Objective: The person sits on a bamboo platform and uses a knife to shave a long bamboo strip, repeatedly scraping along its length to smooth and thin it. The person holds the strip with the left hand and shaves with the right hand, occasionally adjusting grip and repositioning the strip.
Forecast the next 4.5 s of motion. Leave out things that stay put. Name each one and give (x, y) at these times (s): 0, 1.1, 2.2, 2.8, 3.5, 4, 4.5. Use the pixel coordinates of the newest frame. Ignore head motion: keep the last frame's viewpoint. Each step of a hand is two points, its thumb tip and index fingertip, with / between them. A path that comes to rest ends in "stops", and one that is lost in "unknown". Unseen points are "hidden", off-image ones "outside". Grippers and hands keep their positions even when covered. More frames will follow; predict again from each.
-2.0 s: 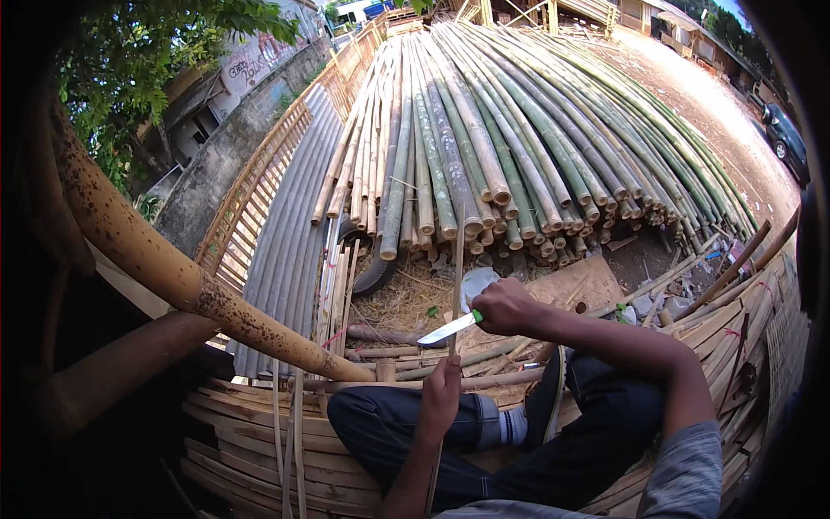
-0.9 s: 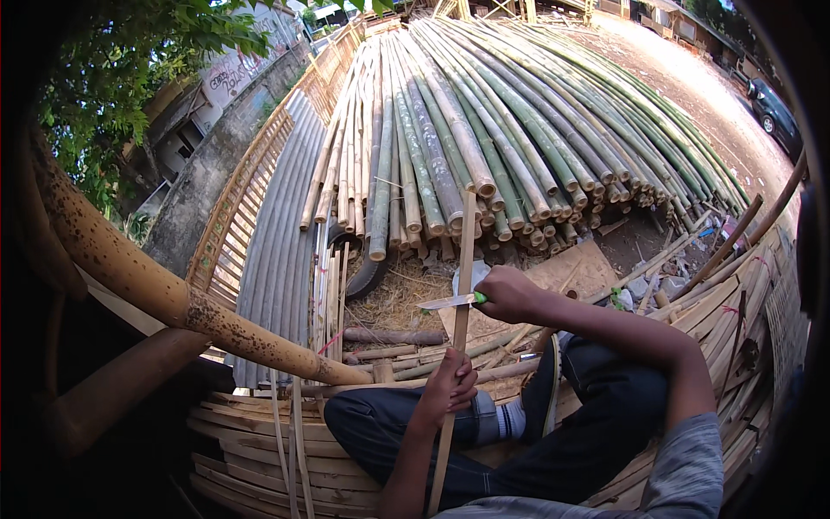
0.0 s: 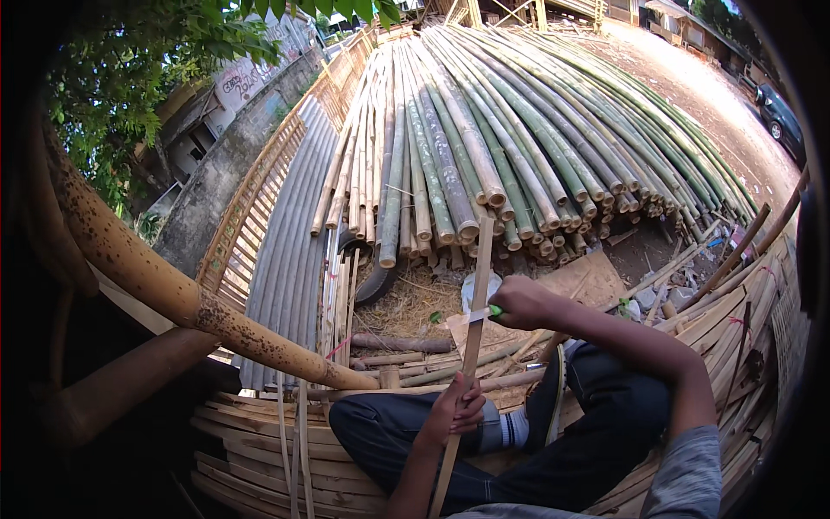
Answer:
green-handled knife: (479, 314) (472, 308) (501, 265) (472, 317) (518, 245) (469, 285) (484, 285)
right hand: (493, 315)/(502, 311) (489, 308)/(502, 306) (506, 276)/(518, 280) (489, 315)/(499, 312) (517, 255)/(528, 264) (468, 315)/(483, 302) (478, 307)/(484, 302)

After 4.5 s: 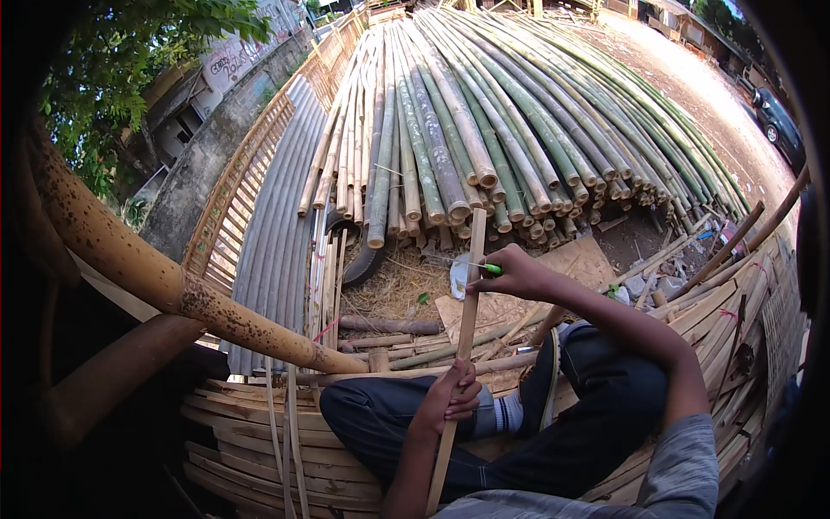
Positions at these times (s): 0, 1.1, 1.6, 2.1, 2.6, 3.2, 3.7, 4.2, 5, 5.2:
green-handled knife: (479, 266) (477, 270) (482, 269) (474, 269) (464, 260) (462, 262) (463, 266) (457, 300) (517, 227) (496, 240)
right hand: (473, 288)/(479, 283) (470, 299)/(479, 288) (470, 287)/(477, 283) (471, 293)/(477, 288) (463, 293)/(474, 297) (464, 293)/(472, 296) (465, 297)/(468, 296) (473, 311)/(481, 304) (515, 242)/(525, 249) (498, 259)/(510, 262)

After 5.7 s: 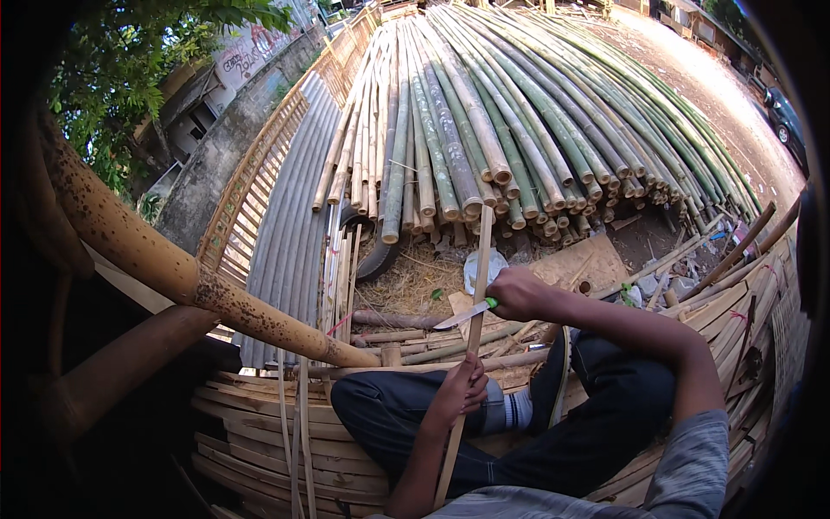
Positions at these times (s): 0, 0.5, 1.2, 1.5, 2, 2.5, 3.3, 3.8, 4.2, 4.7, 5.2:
green-handled knife: (472, 311) (472, 305) (496, 270) (485, 285) (469, 311) (509, 236) (476, 305) (468, 289) (493, 247) (470, 293) (469, 291)
long flat bamboo strip: (473, 346) (473, 349) (481, 358) (475, 357) (471, 349) (488, 356) (472, 352) (466, 352) (476, 356) (447, 346) (454, 348)
left hand: (468, 351)/(474, 379) (465, 352)/(472, 380) (472, 364)/(478, 392) (468, 361)/(473, 389) (465, 352)/(471, 379) (478, 366)/(484, 394) (465, 358)/(471, 385) (460, 359)/(465, 387) (466, 367)/(473, 396) (437, 354)/(446, 383) (444, 356)/(453, 384)
right hand: (489, 301)/(498, 298) (495, 305)/(504, 303) (508, 279)/(516, 283) (496, 290)/(505, 291) (492, 306)/(500, 304) (519, 248)/(528, 254) (491, 302)/(503, 300) (488, 288)/(500, 288) (506, 262)/(516, 267) (489, 297)/(498, 296) (479, 299)/(488, 295)

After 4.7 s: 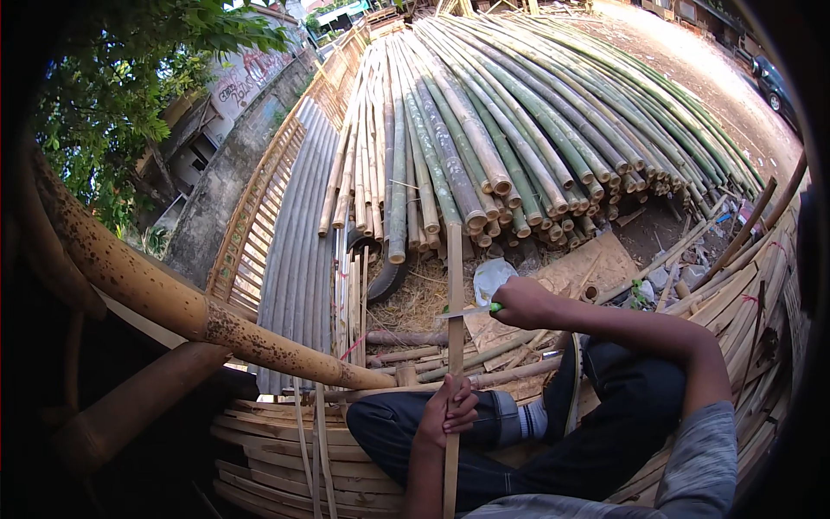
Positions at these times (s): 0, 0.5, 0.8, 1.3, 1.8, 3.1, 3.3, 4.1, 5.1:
green-handled knife: (476, 310) (474, 309) (479, 292) (484, 276) (485, 274) (504, 254) (481, 308) (471, 323) (466, 293)
long flat bamboo strip: (455, 365) (463, 366) (472, 365) (476, 366) (480, 364) (482, 341) (477, 329) (469, 335) (462, 329)
left hand: (446, 373)/(457, 400) (453, 374)/(463, 401) (461, 374)/(471, 402) (467, 375)/(476, 402) (471, 375)/(490, 391) (476, 399)/(477, 401) (480, 374)/(482, 380) (471, 370)/(473, 385) (462, 365)/(466, 384)
right hand: (494, 312)/(504, 311) (483, 316)/(493, 311) (479, 311)/(480, 309) (478, 300)/(490, 311) (481, 295)/(491, 309) (499, 277)/(512, 286) (493, 317)/(506, 313) (490, 311)/(500, 307) (484, 292)/(495, 294)

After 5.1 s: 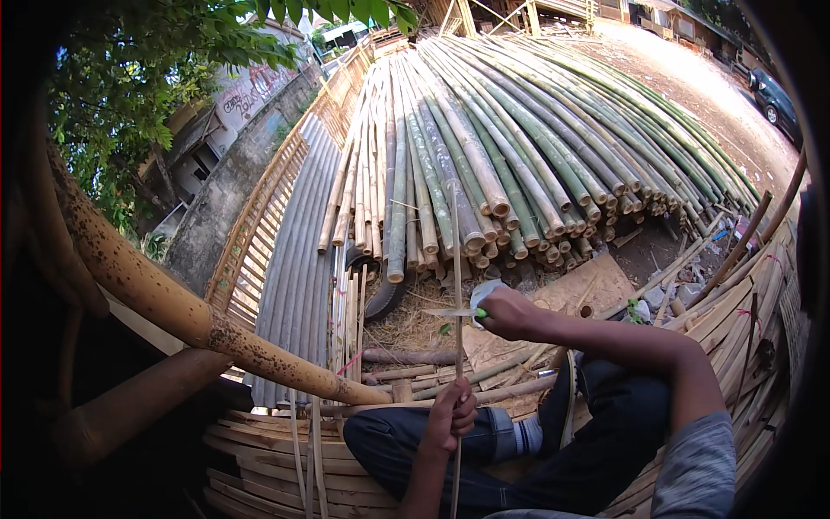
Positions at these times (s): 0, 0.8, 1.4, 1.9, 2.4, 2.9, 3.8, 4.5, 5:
green-handled knife: (463, 313) (454, 327) (456, 289) (521, 241) (466, 336) (462, 373) (457, 365) (478, 303) (480, 299)
long flat bamboo strip: (459, 346) (454, 346) (452, 344) (451, 358) (382, 348) (411, 347) (451, 338) (447, 338) (462, 352)
left hand: (458, 381)/(462, 399) (456, 381)/(458, 398) (455, 385)/(460, 404) (451, 404)/(453, 420) (414, 380)/(407, 378) (443, 384)/(425, 379) (463, 381)/(465, 390) (459, 376)/(457, 390) (473, 397)/(475, 409)
right hand: (481, 312)/(491, 313) (477, 320)/(485, 318) (483, 294)/(491, 292) (529, 251)/(540, 248) (489, 331)/(501, 325) (482, 357)/(491, 349) (475, 345)/(480, 338) (495, 305)/(505, 302) (499, 298)/(508, 298)

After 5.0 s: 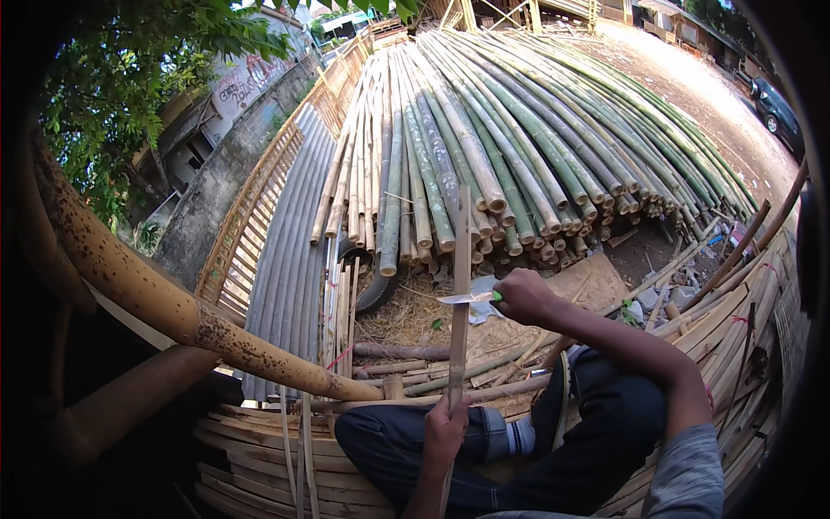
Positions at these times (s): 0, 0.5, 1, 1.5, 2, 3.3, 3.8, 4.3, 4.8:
green-handled knife: (477, 297) (464, 317) (491, 269) (574, 187) (473, 271) (445, 361) (455, 306) (437, 318) (433, 351)
long flat bamboo strip: (458, 350) (454, 352) (463, 352) (471, 374) (459, 358) (442, 342) (437, 336) (420, 344) (428, 342)
left hand: (467, 398)/(469, 409) (464, 397)/(460, 406) (470, 398)/(469, 409) (472, 445)/(467, 456) (449, 406)/(451, 424) (447, 371)/(449, 386) (438, 359)/(442, 376) (416, 365)/(426, 382) (431, 371)/(434, 384)
right hand: (497, 297)/(506, 297) (485, 306)/(494, 305) (508, 265)/(512, 265) (569, 193)/(575, 198) (463, 292)/(470, 300) (459, 327)/(467, 323) (470, 292)/(478, 290) (453, 326)/(461, 308) (452, 354)/(457, 341)

